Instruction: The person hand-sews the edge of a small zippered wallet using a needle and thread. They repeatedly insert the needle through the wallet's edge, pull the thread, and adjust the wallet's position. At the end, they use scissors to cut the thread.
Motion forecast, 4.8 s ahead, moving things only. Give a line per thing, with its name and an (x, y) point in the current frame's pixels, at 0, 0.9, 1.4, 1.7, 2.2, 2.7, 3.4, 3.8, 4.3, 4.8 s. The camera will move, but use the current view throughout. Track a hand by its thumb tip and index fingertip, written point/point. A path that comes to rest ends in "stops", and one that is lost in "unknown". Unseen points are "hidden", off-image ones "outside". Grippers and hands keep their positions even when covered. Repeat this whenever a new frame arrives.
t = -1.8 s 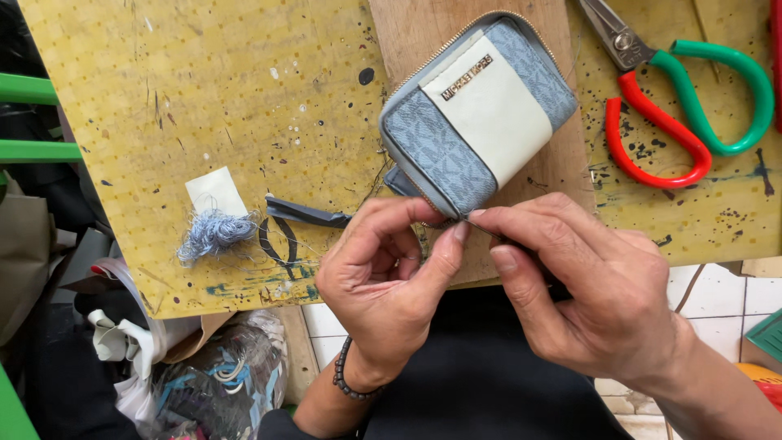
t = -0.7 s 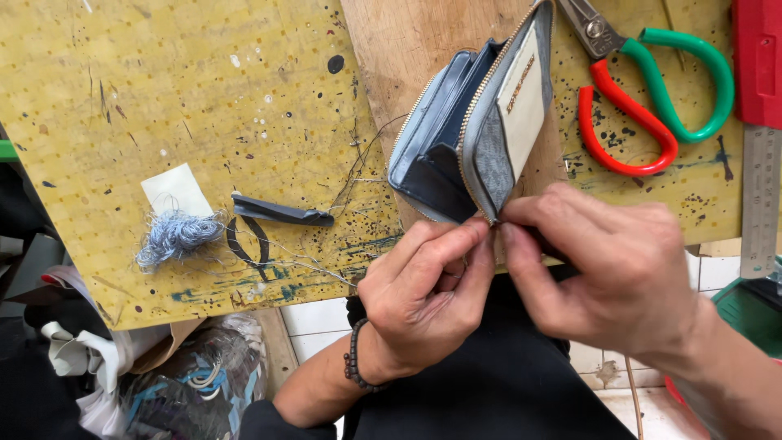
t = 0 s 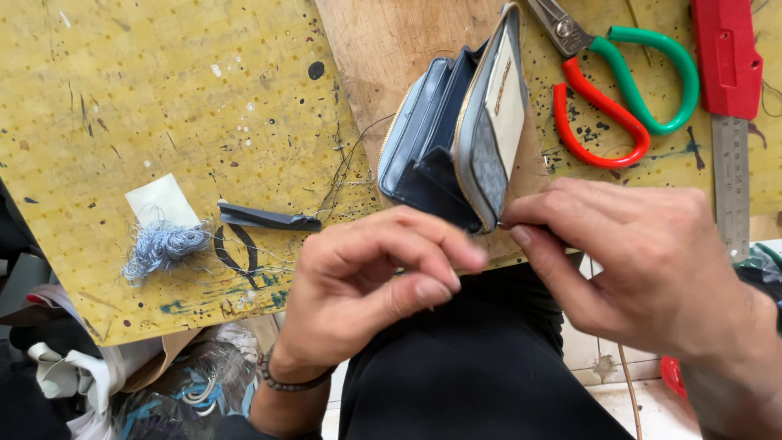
blue and cream zippered wallet: (455, 128) (464, 161) (461, 166) (461, 164) (480, 163) (455, 146) (464, 146) (464, 137) (477, 143) (474, 145)
wooden-handled sewing awl needle: hidden hidden hidden hidden hidden hidden hidden (527, 248) (534, 271) (538, 278)
left hand: (447, 286)/(449, 283) (468, 262)/(470, 260) (474, 271)/(471, 278) (468, 269)/(477, 250) (460, 275)/(460, 263) (442, 241)/(434, 244) (448, 235)/(439, 255) (439, 231)/(438, 234) (456, 233)/(449, 258) (463, 248)/(441, 242)
right hand: (516, 225)/(514, 220) (497, 262)/(495, 252) (504, 258)/(508, 265) (497, 265)/(488, 252) (499, 252)/(501, 255) (490, 240)/(493, 242) (480, 243)/(481, 237) (513, 254)/(510, 258) (488, 274)/(479, 219) (501, 277)/(485, 246)

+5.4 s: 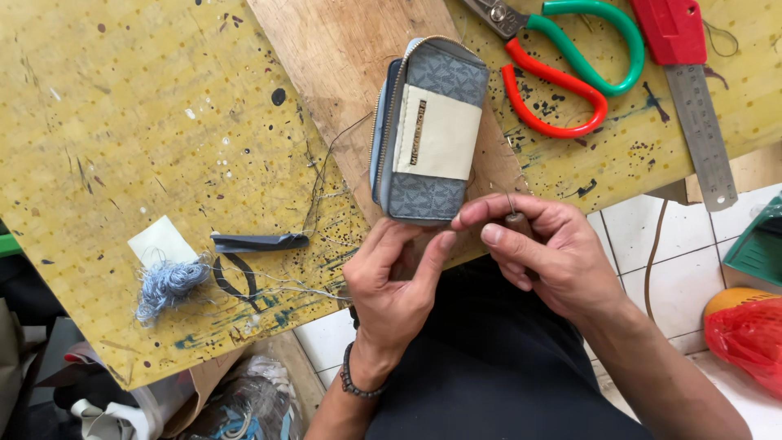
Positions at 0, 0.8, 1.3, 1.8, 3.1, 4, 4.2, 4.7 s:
blue and cream zippered wallet: (430, 131) (422, 127) (416, 128) (414, 129) (442, 121) (448, 115) (448, 117) (454, 109)
wooden-handled sewing awl needle: (517, 222) (482, 207) (449, 205) (491, 218) (500, 221) (471, 234) (477, 231) (482, 217)
left hand: (448, 232)/(440, 235) (416, 216)/(412, 240) (419, 217)/(415, 229) (422, 217)/(417, 236) (422, 216)/(427, 227) (438, 205)/(436, 214) (441, 208)/(432, 224) (441, 204)/(432, 215)
right hand: (483, 230)/(465, 216) (446, 217)/(440, 221) (459, 214)/(458, 205) (456, 232)/(453, 229) (465, 210)/(464, 210) (478, 219)/(454, 209) (477, 219)/(461, 215) (472, 214)/(456, 209)

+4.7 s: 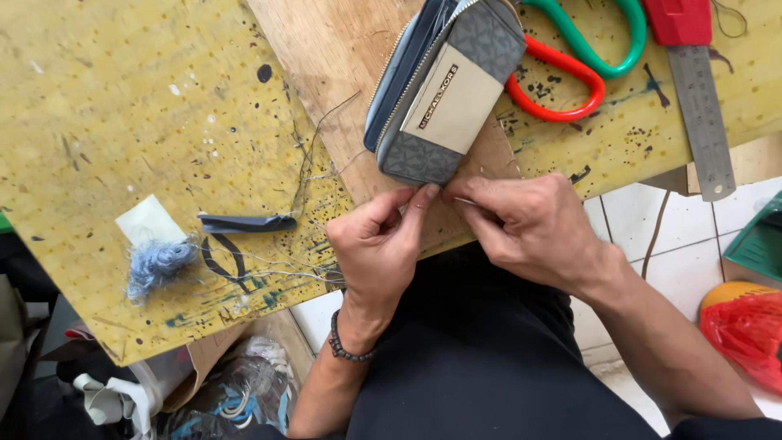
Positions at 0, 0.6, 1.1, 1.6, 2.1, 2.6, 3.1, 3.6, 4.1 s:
blue and cream zippered wallet: (446, 92) (390, 127) (389, 115) (389, 126) (407, 117) (400, 89) (399, 87) (404, 89) (405, 92)
red and green handled scissors: (565, 43) (565, 43) (531, 22) (520, 23) (560, 49) (536, 255) (520, 263) stops
wooden-handled sewing awl needle: (472, 204) hidden hidden hidden (615, 79) (568, 184) (527, 277) (530, 273) (532, 268)
left hand: (430, 190)/(422, 201) (359, 199)/(354, 196) (342, 185)/(339, 184) (329, 195)/(325, 198) (383, 207)/(383, 202) (364, 199)/(372, 195) (365, 199)/(372, 193) (372, 204)/(377, 200) (373, 208)/(379, 208)
right hand: (462, 200)/(445, 195) (471, 123)/(460, 123) (555, 72)/(576, 28) (529, 66)/(574, 40) (522, 114)/(562, 78) (546, 239)/(516, 286) (541, 270)/(515, 305) (543, 259)/(520, 304) (539, 261)/(518, 300)

